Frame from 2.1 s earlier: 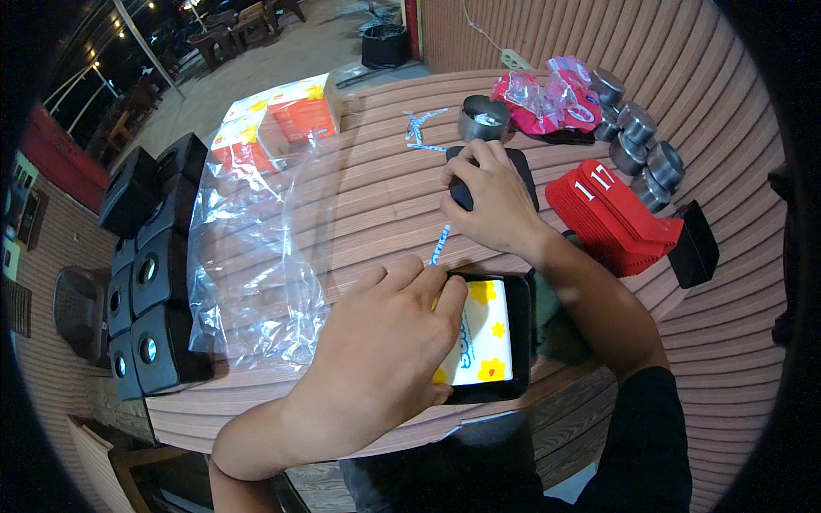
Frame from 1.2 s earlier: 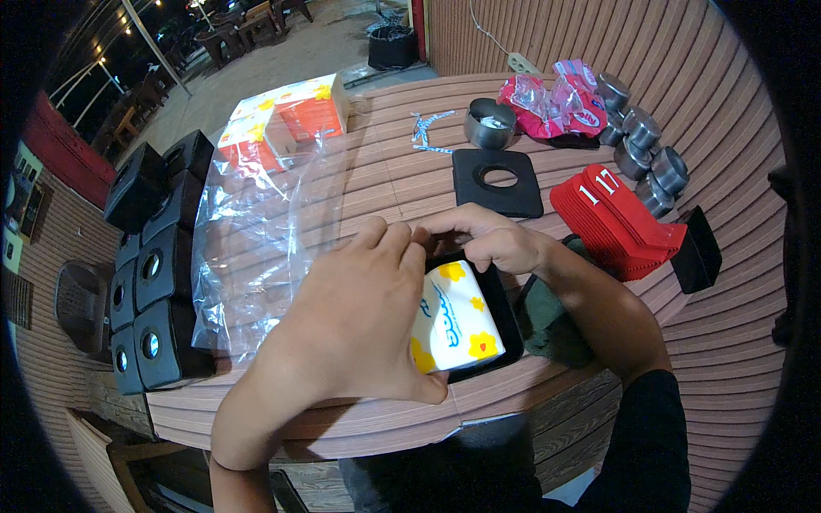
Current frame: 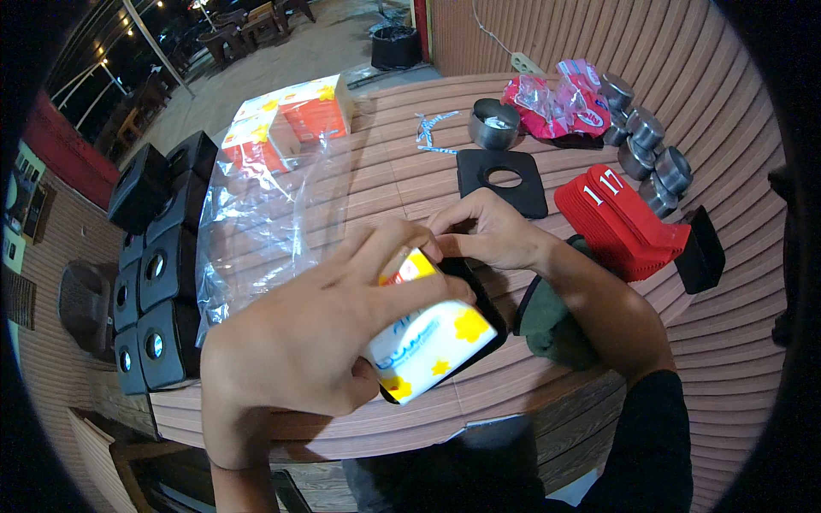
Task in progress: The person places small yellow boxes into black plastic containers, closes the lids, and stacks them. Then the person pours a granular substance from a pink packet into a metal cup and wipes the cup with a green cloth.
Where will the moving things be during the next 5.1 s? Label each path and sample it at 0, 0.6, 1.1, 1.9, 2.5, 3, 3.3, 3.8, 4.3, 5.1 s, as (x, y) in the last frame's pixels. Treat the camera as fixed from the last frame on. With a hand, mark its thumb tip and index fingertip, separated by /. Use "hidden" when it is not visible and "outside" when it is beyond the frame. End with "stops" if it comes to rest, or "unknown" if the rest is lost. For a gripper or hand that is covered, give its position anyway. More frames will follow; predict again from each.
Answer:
white and yellow tissue pack: (421, 331) (426, 321) (428, 322) (411, 236) (411, 236) (411, 236) (409, 237) (409, 235) (412, 233) hidden
black plastic container: (443, 323) (429, 320) (429, 319) (386, 262) (398, 258) (406, 258) (416, 256) (414, 256) (416, 253) (147, 245)
black lid with round hole: (502, 182) (499, 181) (496, 174) (409, 232) (396, 248) (401, 246) (405, 244) (401, 246) (398, 245) (119, 227)
left hand: (372, 375)/(462, 300) (388, 300)/(408, 268) (407, 326)/(402, 272) (343, 178)/(350, 178) (356, 224)/(357, 208) (405, 295)/(359, 198) (407, 321)/(364, 196) (375, 316)/(384, 181) (377, 305)/(378, 184) (127, 267)/(111, 222)
right hand: (426, 252)/(415, 248) (460, 208)/(468, 186) (458, 212)/(463, 168) (430, 309)/(416, 286) (424, 335)/(396, 305) (442, 299)/(402, 237) (457, 286)/(426, 170) (447, 264)/(418, 146) (453, 285)/(403, 191) (456, 232)/(442, 163)

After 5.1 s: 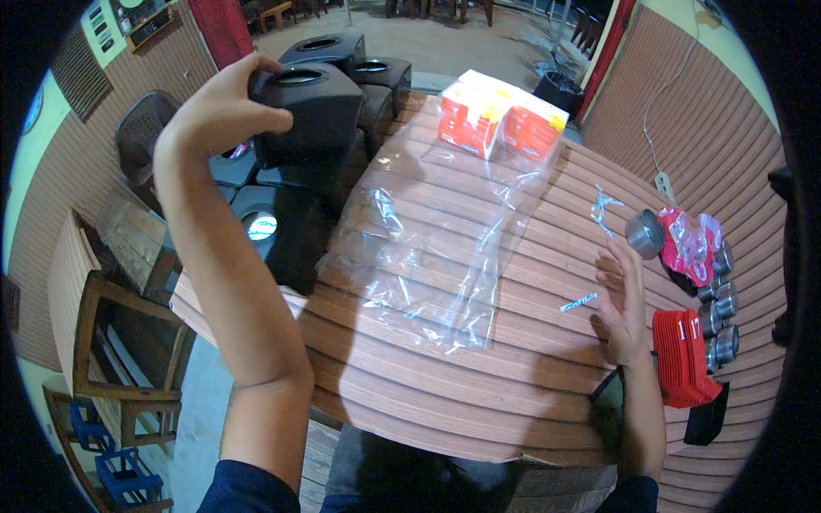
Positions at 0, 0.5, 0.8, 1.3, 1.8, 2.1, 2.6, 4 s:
black plastic container: (308, 122) (255, 127) (275, 122) stops
black lid with round hole: (303, 82) (249, 98) (265, 90) stops
black plastic container: (706, 417) (706, 417) (706, 417) (706, 417) (706, 417) (706, 417) (706, 417) (597, 314)
left hand: (278, 126)/(281, 72) (355, 89)/(331, 48) (452, 95)/(401, 69) (384, 74)/(345, 80) (426, 85)/(424, 86) (583, 260)/(579, 238) (576, 326)/(579, 254) (559, 239)/(557, 227)
right hand: (603, 302)/(609, 242) (609, 295)/(607, 244) (607, 290)/(600, 251) (601, 290)/(594, 259) (637, 267)/(657, 239) (636, 259)/(666, 233) (723, 287)/(748, 269) (598, 369)/(606, 354)

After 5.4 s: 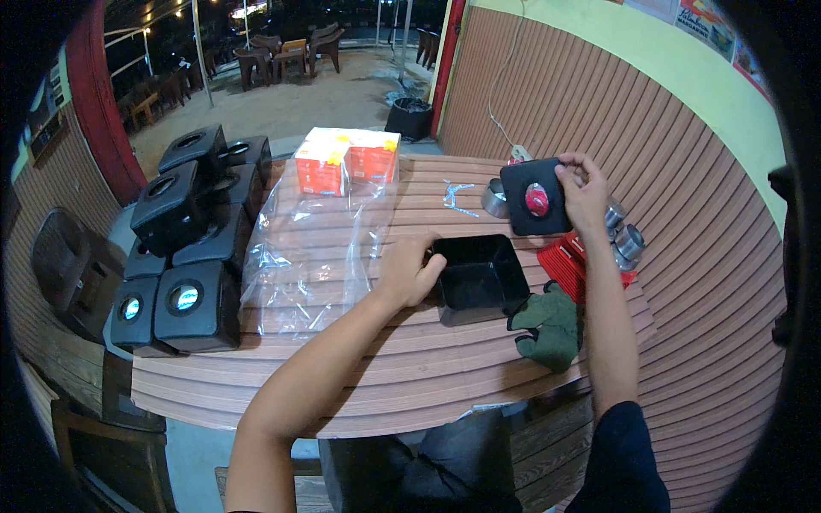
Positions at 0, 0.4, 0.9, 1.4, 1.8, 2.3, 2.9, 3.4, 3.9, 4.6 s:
black plastic container: (478, 277) (475, 304) stops
black lid with round hole: (536, 198) (456, 249) stops
white and yellow tissue pack: (322, 167) (322, 167) (322, 167) (322, 167) (322, 167) (322, 167) (322, 167) (322, 167) (318, 163) (310, 303)
clear plastic bag: (312, 250) (312, 250) (311, 257) (317, 253) (310, 257) (306, 236) (294, 207) (301, 215) (294, 217) (295, 233)
left hand: (440, 259)/(437, 249) (429, 244)/(416, 249) (310, 321)/(290, 298) (325, 298)/(301, 222) (288, 298)/(288, 288) (289, 246)/(283, 250) (325, 190)/(313, 155) (326, 188)/(312, 176) (327, 165)/(301, 140) (308, 344)/(272, 280)
right hand: (556, 169)/(559, 158) (480, 233)/(479, 224) (466, 248)/(468, 239) (466, 250)/(470, 242) (463, 251)/(465, 243) (461, 245)/(461, 243) (463, 234)/(455, 235) (463, 235)/(455, 236) (464, 238)/(457, 237) (455, 263)/(462, 243)

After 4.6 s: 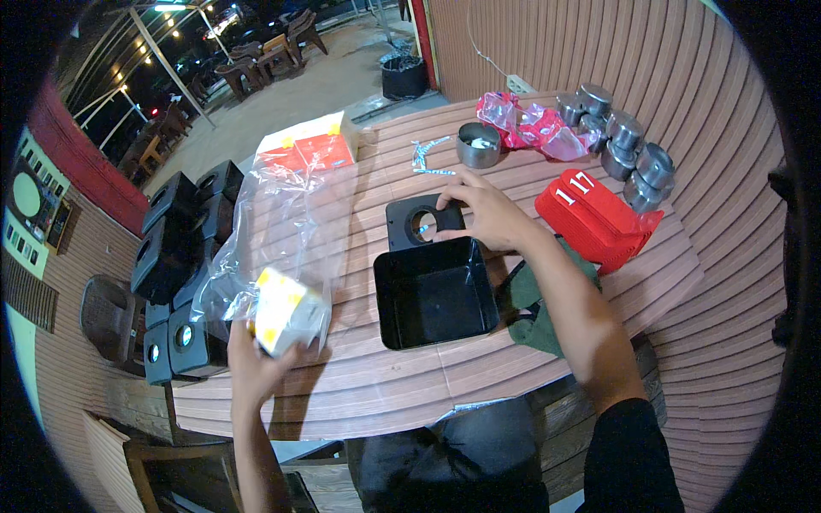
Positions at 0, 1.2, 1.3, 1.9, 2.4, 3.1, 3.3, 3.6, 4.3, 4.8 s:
black plastic container: (435, 292) (417, 231) (418, 224) (375, 195) stops
black lid with round hole: (422, 223) (429, 168) stops
white and yellow tissue pack: (290, 313) (326, 211) (326, 210) (422, 273) (428, 295) (423, 307) stops
clear plastic bag: (276, 244) (275, 261) stops
left hand: (300, 350)/(258, 297) (347, 230)/(295, 211) (345, 228)/(293, 212) (449, 323)/(388, 283) (415, 303)/(392, 237) (424, 321)/(418, 274) (421, 315)/(419, 280) (420, 313)/(420, 280) (424, 307)/(423, 278) (425, 295)/(423, 277)
right hand: (437, 235)/(444, 209) (462, 209)/(456, 200) (464, 204)/(458, 194) (452, 190)/(441, 190) (443, 249)/(457, 258) (432, 292)/(429, 267) (429, 298)/(423, 271) (430, 290)/(424, 270) (432, 287)/(433, 277) (454, 328)/(450, 315)

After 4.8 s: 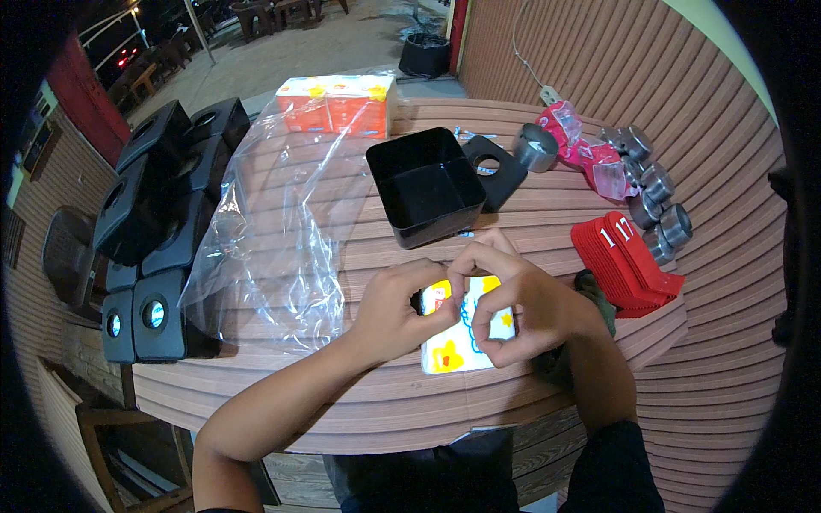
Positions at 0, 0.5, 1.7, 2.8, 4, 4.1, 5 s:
black plastic container: (425, 186) (425, 186) (425, 186) (425, 186) (469, 277) (471, 272) (451, 247)
black lid with round hole: (491, 171) (491, 171) (491, 171) (491, 171) (481, 176) (490, 175) (459, 245)
white and yellow tissue pack: (467, 324) (466, 322) (493, 302) (507, 211) (465, 280) (467, 278) (457, 246)
left hand: (456, 309)/(452, 286) (458, 302)/(458, 283) (465, 336)/(415, 240) (463, 329)/(392, 221) (460, 333)/(459, 263) (462, 328)/(456, 261) (386, 235)/(406, 193)
right hand: (487, 352)/(489, 340) (566, 437)/(554, 407) (590, 269)/(467, 218) (504, 273)/(544, 170) (477, 210)/(486, 172) (479, 202)/(492, 174) (475, 303)/(484, 241)

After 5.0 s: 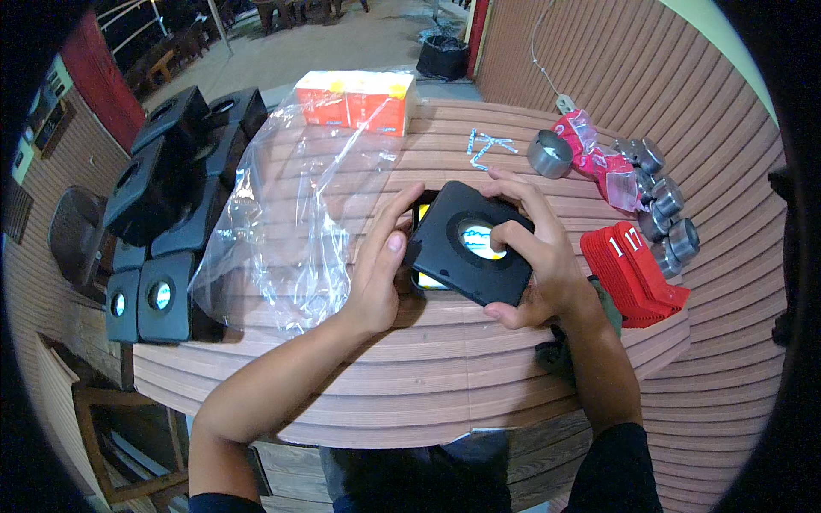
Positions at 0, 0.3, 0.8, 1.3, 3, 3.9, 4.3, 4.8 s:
black plastic container: (462, 246) (462, 247) (468, 246) (470, 249) (472, 256) (480, 260) (391, 191) (146, 274)
black lid with round hole: (471, 244) (483, 225) (471, 236) (469, 239) (472, 249) (480, 252) (380, 182) (140, 235)
white and yellow tissue pack: (468, 245) (460, 250) (475, 230) (474, 235) (480, 244) (484, 245) (405, 172) (136, 232)
left hand: (399, 230)/(420, 190) (402, 227)/(426, 196) (423, 240)/(425, 190) (436, 253)/(423, 199) (469, 302)/(435, 194) (478, 309)/(443, 202) (407, 282)/(307, 105) (129, 292)/(118, 212)
right hand: (483, 303)/(496, 242) (494, 286)/(504, 200) (499, 289)/(478, 216) (491, 295)/(474, 220) (488, 304)/(482, 208) (510, 268)/(486, 193) (541, 197)/(503, 178) (522, 203)/(492, 192)

